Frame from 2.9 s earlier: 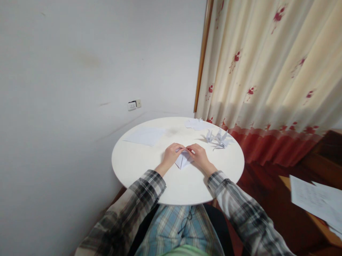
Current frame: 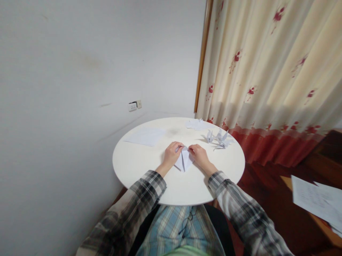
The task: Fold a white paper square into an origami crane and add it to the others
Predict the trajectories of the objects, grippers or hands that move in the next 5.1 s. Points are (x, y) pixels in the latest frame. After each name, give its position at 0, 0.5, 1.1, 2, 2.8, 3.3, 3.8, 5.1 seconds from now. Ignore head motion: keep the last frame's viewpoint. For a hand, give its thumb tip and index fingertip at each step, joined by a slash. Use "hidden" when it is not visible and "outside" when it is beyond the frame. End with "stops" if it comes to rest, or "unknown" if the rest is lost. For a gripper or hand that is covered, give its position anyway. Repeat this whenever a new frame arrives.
partly folded white origami paper: (184, 159) (184, 154) (182, 149) (184, 149) (182, 152) stops
left hand: (182, 147)/(184, 148) (174, 147)/(178, 146) (186, 157)/(192, 157) (187, 158)/(190, 158) (182, 155)/(187, 154) (181, 156)/(187, 155) (178, 156)/(183, 159) (178, 157)/(182, 161)

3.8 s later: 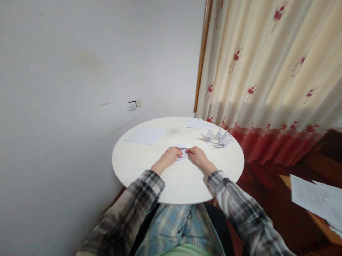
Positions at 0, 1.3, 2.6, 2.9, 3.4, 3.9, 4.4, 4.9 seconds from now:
left hand: (177, 155)/(182, 158) (177, 157)/(181, 161) (183, 154)/(187, 150) (180, 149)/(184, 148) (178, 150)/(176, 144) (177, 153)/(176, 150) stops
right hand: (190, 153)/(185, 152) (190, 153)/(186, 152) (188, 151)/(188, 146) (191, 151)/(190, 148) (191, 152)/(191, 148) (187, 156)/(187, 150) (187, 156)/(186, 151) (187, 155)/(188, 153)

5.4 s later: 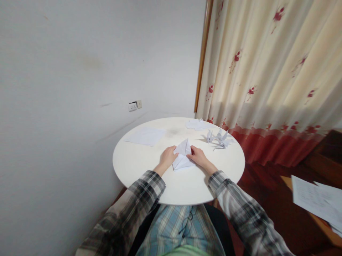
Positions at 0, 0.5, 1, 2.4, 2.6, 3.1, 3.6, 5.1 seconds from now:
left hand: (177, 154)/(177, 150) (177, 153)/(178, 149) (177, 151)/(176, 151) (180, 156)/(178, 156) (182, 155)/(179, 156) (180, 149)/(180, 153) (183, 153)/(184, 153) (184, 157)/(184, 152)

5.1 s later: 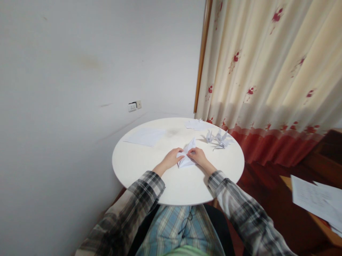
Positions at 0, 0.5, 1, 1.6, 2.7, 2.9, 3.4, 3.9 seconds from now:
left hand: (183, 157)/(184, 152) (185, 160)/(186, 154) (185, 160)/(186, 154) (185, 161)/(184, 159) (183, 154)/(183, 155) stops
right hand: (188, 155)/(188, 154) (190, 153)/(190, 154) (190, 154)/(190, 154) (194, 152)/(193, 153) (196, 150)/(196, 151) stops

